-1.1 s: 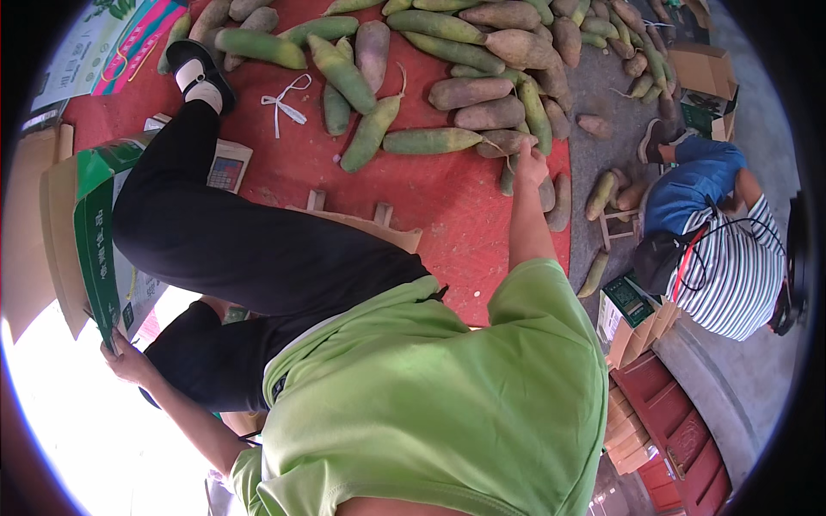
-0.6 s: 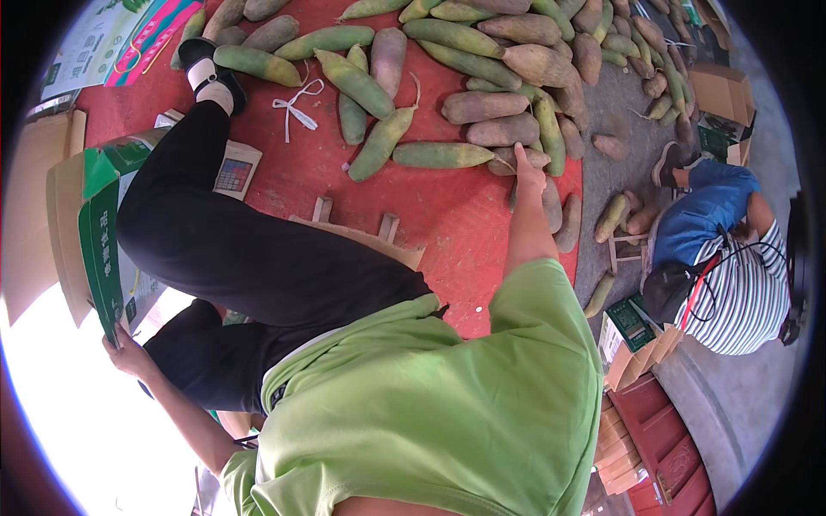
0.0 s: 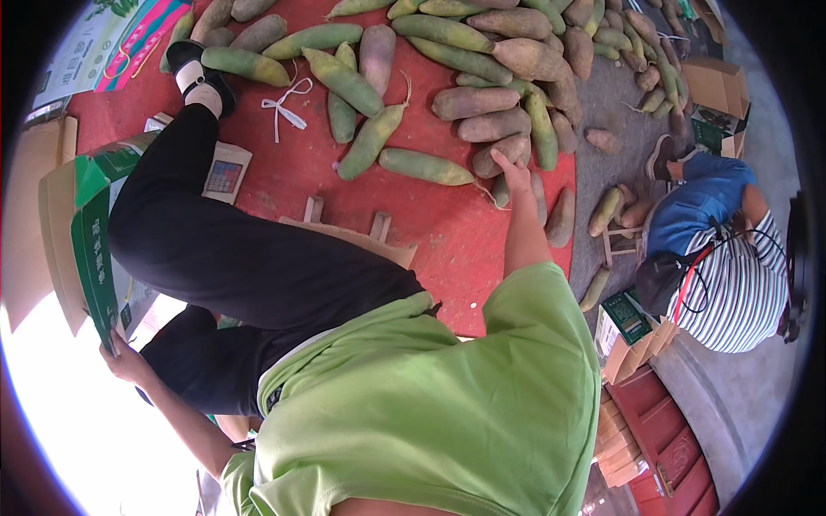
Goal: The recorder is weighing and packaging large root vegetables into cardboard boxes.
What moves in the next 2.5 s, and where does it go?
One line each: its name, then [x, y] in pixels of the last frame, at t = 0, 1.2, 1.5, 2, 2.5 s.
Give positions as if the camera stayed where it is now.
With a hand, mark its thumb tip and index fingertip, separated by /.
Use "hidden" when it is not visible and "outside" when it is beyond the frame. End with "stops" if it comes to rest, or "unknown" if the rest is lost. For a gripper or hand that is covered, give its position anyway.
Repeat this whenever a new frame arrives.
green printed cardboard box: [101, 239] [105, 239] [100, 237] [82, 253] [89, 264]
green radish with thin root tail: [426, 166] [420, 122] [420, 122] [420, 122] hidden
brown dirt-covered radish: [499, 156] [422, 55] hidden hidden hidden
long green radish: [314, 40] [314, 40] [314, 40] [310, 38] [335, 34]
left hand: [110, 330]/[107, 334] [110, 332]/[106, 339] [109, 335]/[102, 334] [101, 312]/[91, 304] [112, 314]/[104, 301]
right hand: [494, 155]/[506, 154] [430, 63]/[446, 32] [378, 61]/[379, 45] [290, 59]/[292, 38] [277, 67]/[286, 40]

